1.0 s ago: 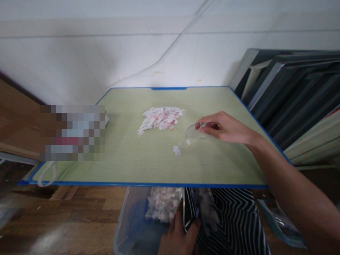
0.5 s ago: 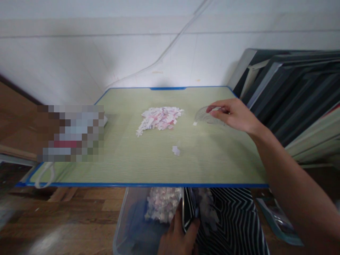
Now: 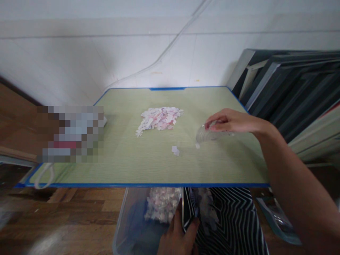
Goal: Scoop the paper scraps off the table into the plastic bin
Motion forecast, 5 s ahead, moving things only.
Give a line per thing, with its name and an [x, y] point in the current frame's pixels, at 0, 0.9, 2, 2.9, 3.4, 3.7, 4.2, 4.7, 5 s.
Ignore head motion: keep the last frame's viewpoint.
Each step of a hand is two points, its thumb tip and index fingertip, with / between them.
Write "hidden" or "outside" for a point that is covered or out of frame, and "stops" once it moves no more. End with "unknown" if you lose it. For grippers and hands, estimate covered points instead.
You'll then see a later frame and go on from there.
clear plastic protractor: [214, 133] [218, 161] [193, 137] [197, 135] [195, 137] [199, 132] [197, 130] [198, 126] [206, 134]
larger white paper scrap: [175, 150] [175, 150] [175, 150] [177, 145] [176, 146] [183, 141] [183, 137] [183, 135] [191, 142]
right hand: [208, 131]/[205, 133] [212, 158]/[207, 158] [192, 134]/[190, 135] [195, 133]/[194, 135] [196, 136]/[194, 138] [198, 132]/[197, 135] [199, 128]/[197, 132] [198, 125]/[197, 128] [204, 132]/[202, 134]

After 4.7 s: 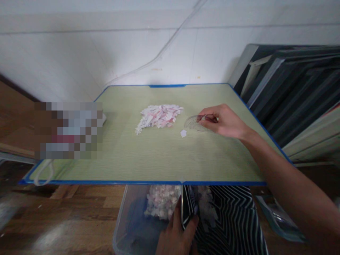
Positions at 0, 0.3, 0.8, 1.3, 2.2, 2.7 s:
clear plastic protractor: [199, 124] [206, 131] [219, 141] [230, 165] [191, 140] [184, 152]
larger white paper scrap: [183, 133] [191, 140] [204, 156] [226, 186] hidden hidden
right hand: [199, 123]/[198, 126] [204, 130]/[202, 132] [214, 140]/[213, 143] [224, 165]/[225, 165] [192, 140]/[191, 138] [186, 155]/[193, 151]

